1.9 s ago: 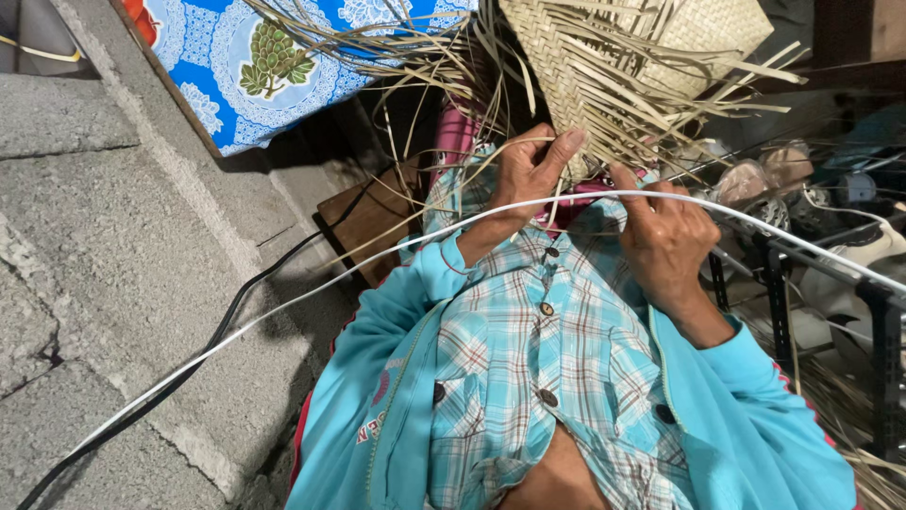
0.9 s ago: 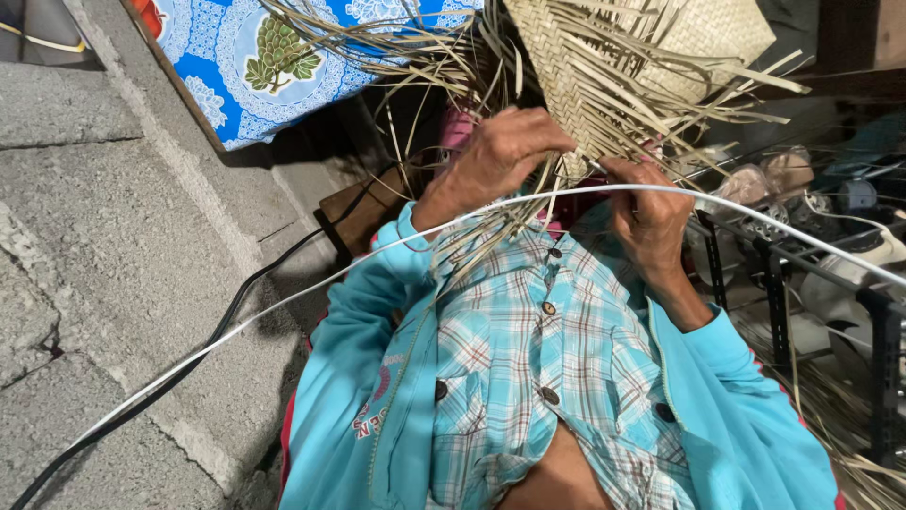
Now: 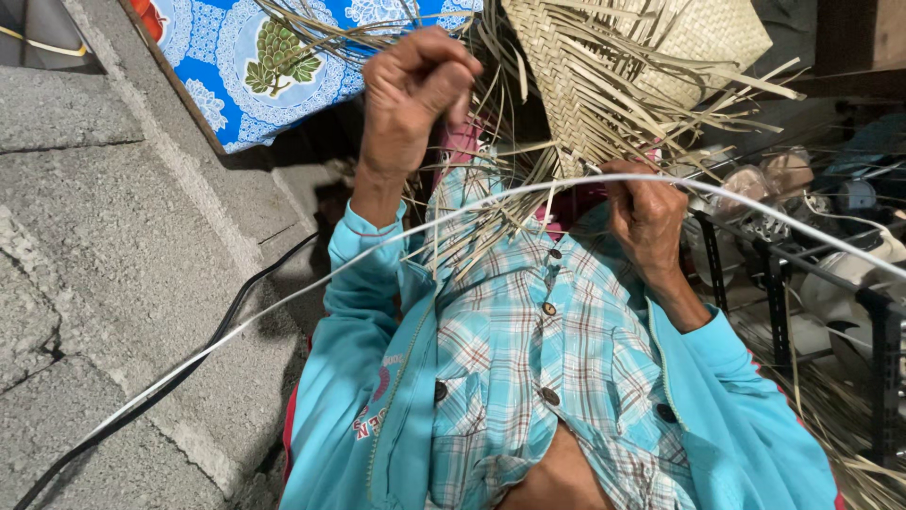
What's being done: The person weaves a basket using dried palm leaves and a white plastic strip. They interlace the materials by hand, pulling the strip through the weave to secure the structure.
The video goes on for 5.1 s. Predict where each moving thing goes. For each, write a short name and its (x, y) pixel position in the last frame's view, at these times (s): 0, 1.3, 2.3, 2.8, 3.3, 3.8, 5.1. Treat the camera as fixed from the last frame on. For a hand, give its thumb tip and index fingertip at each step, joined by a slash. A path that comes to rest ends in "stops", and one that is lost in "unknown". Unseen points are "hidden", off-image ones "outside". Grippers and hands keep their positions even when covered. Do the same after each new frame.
left hand: (458, 73)/(463, 68) (582, 139)/(558, 162) (571, 140)/(567, 161) (565, 167)/(570, 158) (427, 89)/(433, 104) (553, 163)/(546, 160) (563, 157)/(559, 155)
right hand: (611, 179)/(610, 169) (630, 201)/(620, 174) (614, 180)/(607, 167) (605, 182)/(605, 165) (603, 180)/(599, 169) (598, 179)/(599, 169) (599, 173)/(602, 167)

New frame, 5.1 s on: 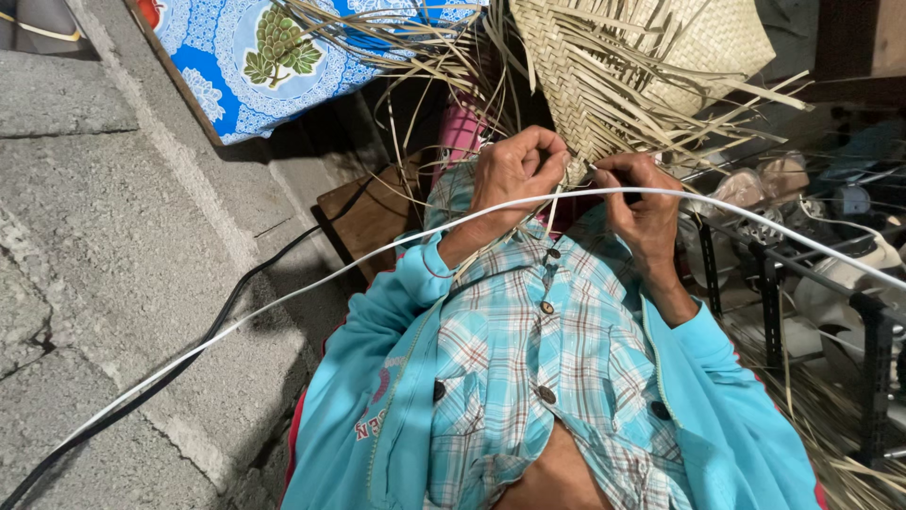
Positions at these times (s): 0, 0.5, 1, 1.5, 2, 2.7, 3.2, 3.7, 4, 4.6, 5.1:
left hand: (565, 156)/(561, 154) (565, 159)/(562, 158) (567, 159)/(564, 160) (566, 161)/(563, 162) (571, 157)/(568, 156) (578, 138)/(564, 158) (574, 130)/(548, 155) (545, 131)/(542, 154) (603, 172)/(595, 156) (582, 142)/(570, 148) (586, 146)/(572, 133)
right hand: (600, 173)/(604, 168) (602, 174)/(605, 170) (604, 175)/(607, 173) (607, 173)/(610, 173) (605, 173)/(603, 163) (616, 190)/(604, 167) (687, 230)/(671, 198) (619, 194)/(627, 180) (605, 178)/(617, 179) (719, 258)/(710, 269) (656, 192)/(634, 190)

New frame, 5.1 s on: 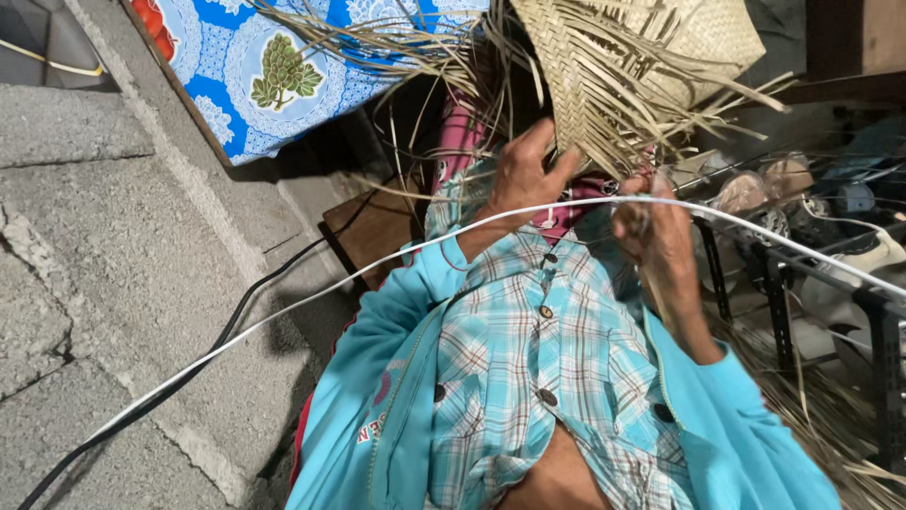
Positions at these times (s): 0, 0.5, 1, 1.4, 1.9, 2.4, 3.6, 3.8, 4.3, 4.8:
left hand: (580, 149)/(566, 137) (576, 141)/(560, 162) (578, 147)/(552, 167) (581, 149)/(578, 155) (574, 138)/(588, 145) (569, 151)/(579, 142) (554, 165)/(562, 149) (560, 165)/(558, 158) stops
right hand: (651, 191)/(630, 190) (636, 205)/(621, 172) (642, 203)/(627, 174) (645, 205)/(625, 173) (621, 177)/(614, 162) (601, 178)/(609, 174) (601, 173)/(604, 174) (598, 175)/(604, 177) stops

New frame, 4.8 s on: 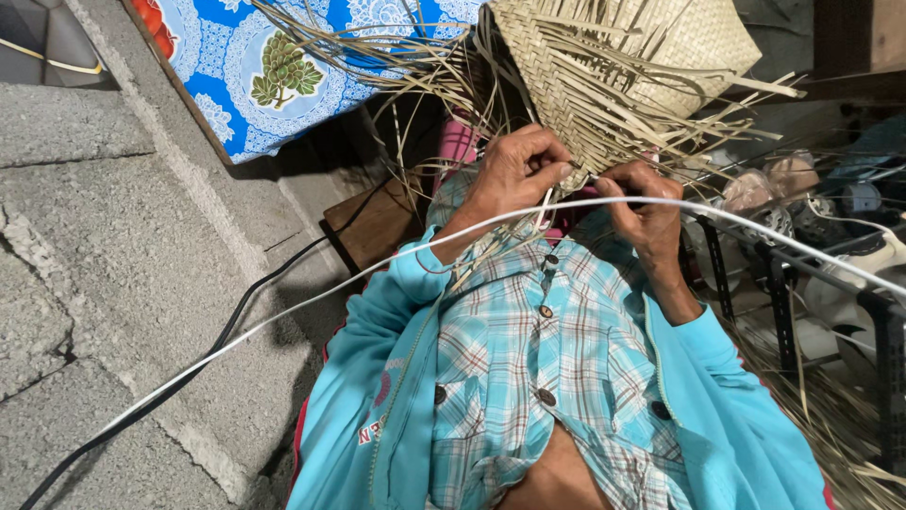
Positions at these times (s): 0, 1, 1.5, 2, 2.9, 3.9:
woven palm leaf basket: (614, 76) (621, 71) (626, 72) (627, 71) (621, 78) (653, 120)
left hand: (567, 171)/(563, 163) (587, 189)/(562, 151) (582, 163)/(580, 149) (582, 160)/(554, 121) (552, 190)/(547, 184) (607, 212)/(621, 201)
right hand: (601, 182)/(605, 184) (626, 202)/(612, 162) (745, 249)/(728, 209) (628, 184)/(630, 174) (615, 188)/(627, 185) (781, 162)/(792, 124)

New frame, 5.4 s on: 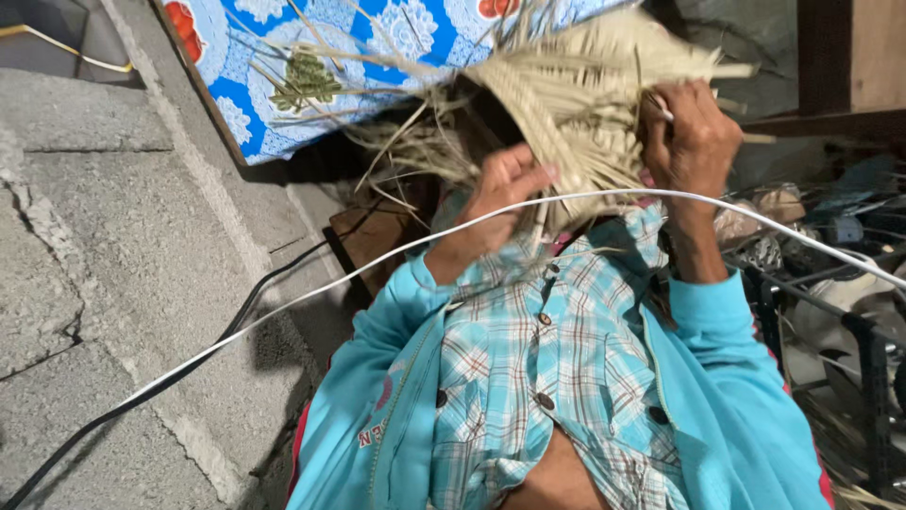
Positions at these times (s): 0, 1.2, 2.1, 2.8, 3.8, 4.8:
woven palm leaf basket: (587, 120) (538, 124) (530, 103) (524, 95) stops
left hand: (550, 167)/(561, 170) (489, 202)/(479, 203) (495, 83)/(498, 104) (504, 84)/(494, 121) (518, 100)/(497, 123) (519, 101)/(534, 97)
right hand: (659, 99)/(653, 96) (607, 65)/(608, 63) (736, 40)/(734, 24) (557, 129)/(557, 103) (561, 153)/(529, 108) (561, 133)/(543, 107)

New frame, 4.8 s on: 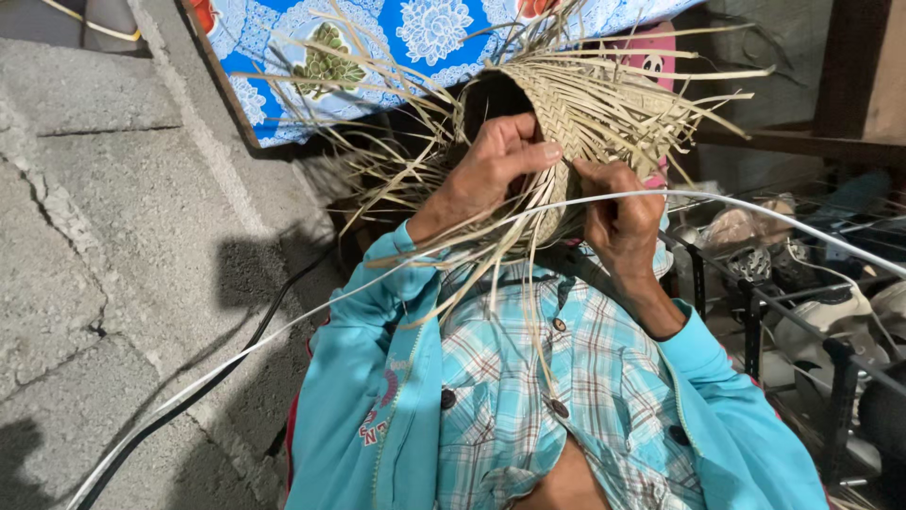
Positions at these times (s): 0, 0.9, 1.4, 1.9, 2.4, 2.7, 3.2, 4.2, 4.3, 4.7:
woven palm leaf basket: (563, 142) (576, 143) (574, 144) (569, 143) (575, 140) (573, 136) (572, 137) (584, 130) stops
left hand: (556, 151)/(571, 146) (558, 170)/(561, 167) (560, 155)/(553, 168) (567, 146)/(558, 166) (568, 145)/(546, 164) (566, 137)/(572, 152) (570, 138)/(565, 151) (503, 112)/(504, 116) (411, 95)/(430, 101) (514, 122)/(514, 125)
right hand: (594, 184)/(581, 161) (584, 179)/(589, 173) (584, 181)/(586, 169) (619, 197)/(594, 154) (617, 205)/(588, 158) (600, 188)/(587, 150) (590, 187)/(587, 156) (585, 155)/(592, 159) stops

